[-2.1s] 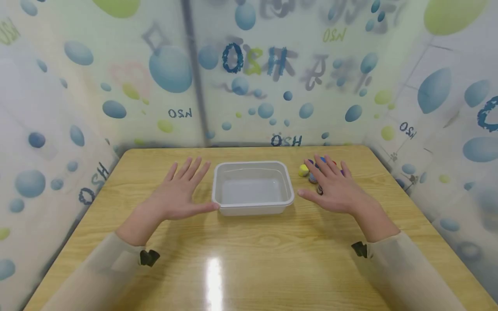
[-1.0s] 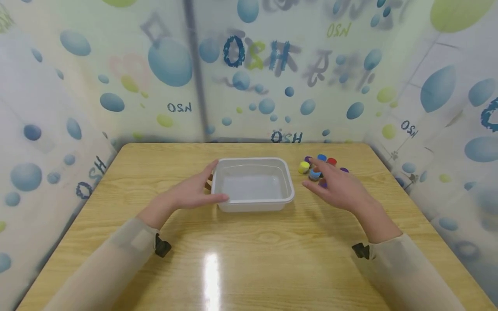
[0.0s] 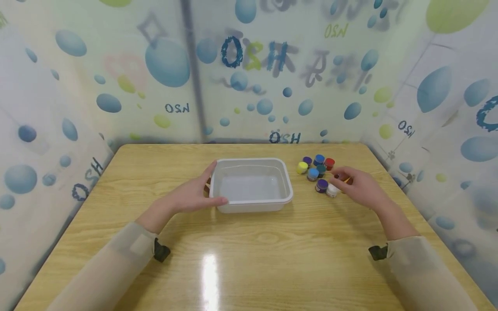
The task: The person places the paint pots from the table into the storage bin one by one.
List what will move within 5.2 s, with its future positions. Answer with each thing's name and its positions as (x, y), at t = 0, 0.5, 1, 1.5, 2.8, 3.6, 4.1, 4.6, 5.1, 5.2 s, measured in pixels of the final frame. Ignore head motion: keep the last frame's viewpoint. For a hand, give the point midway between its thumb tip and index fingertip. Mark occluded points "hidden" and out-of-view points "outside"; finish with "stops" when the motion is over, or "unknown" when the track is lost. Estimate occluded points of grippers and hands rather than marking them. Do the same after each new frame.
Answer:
white-lidded paint pot: (332, 191) (332, 191) (333, 191) (332, 187) (275, 170) (245, 175) (235, 174) (230, 174) (230, 179) (231, 180)
right hand: (326, 178) (330, 188) (329, 192) (328, 188) (272, 173) (241, 177) (231, 176) (226, 175) (225, 180) (225, 182)

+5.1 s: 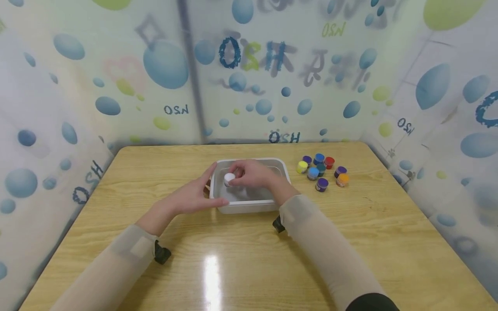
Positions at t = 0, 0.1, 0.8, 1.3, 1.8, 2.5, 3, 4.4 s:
right hand: (225, 180) (225, 182) (223, 181) (223, 181) (223, 180) (228, 169) (261, 166) (318, 184)

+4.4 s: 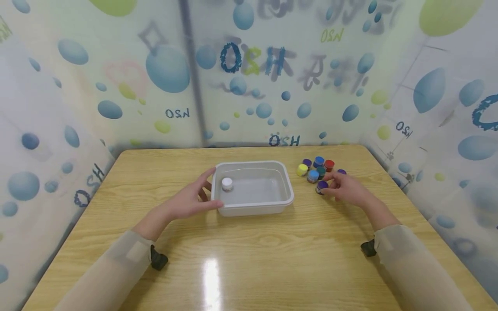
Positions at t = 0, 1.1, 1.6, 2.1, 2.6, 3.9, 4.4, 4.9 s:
purple-lidded paint pot: (321, 187) (298, 168) (264, 171) (239, 177) (232, 187) (227, 193) stops
right hand: (318, 187) (294, 170) (261, 173) (235, 178) (227, 188) (225, 193) (225, 193) (225, 188)

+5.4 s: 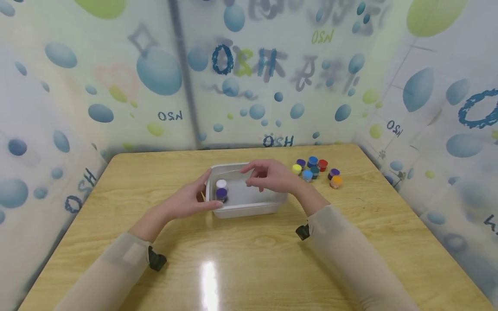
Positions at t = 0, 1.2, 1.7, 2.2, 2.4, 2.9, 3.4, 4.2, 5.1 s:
orange-lidded paint pot: (336, 182) (336, 182) (336, 182) (335, 182) (335, 182) (333, 184) (323, 180) (280, 180) (231, 194)
right hand: (239, 179) (333, 180) (336, 181) (334, 181) (334, 181) (329, 185) (319, 180) (277, 181) (227, 195)

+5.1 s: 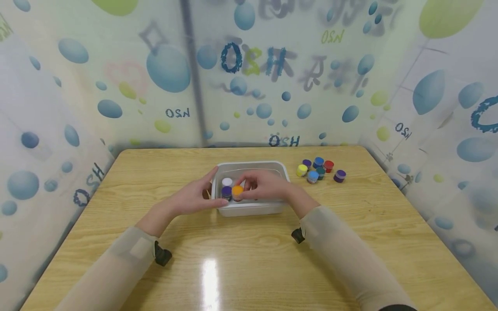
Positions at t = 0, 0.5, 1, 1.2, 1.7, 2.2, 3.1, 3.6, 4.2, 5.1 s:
orange-lidded paint pot: (237, 193) (230, 195) (228, 199) stops
purple-lidded paint pot: (339, 176) (339, 176) (339, 176) (339, 176) (339, 176) (339, 176) (339, 176) (339, 176) (339, 175) (321, 170)
right hand: (233, 193) (225, 195) (224, 200) (224, 200) (224, 199) (231, 184) (327, 172) (339, 172) (337, 175) (318, 169)

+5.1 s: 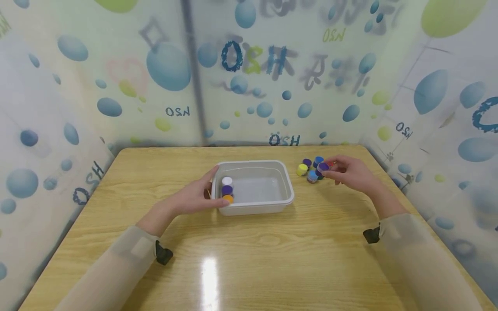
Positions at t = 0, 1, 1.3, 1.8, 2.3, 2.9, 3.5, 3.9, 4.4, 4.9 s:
purple-lidded paint pot: (322, 169) (255, 174) (244, 175) (239, 181) stops
right hand: (318, 169) (252, 174) (239, 175) (234, 180) (236, 181) (236, 181) (235, 176) (244, 163) (289, 164) (313, 175)

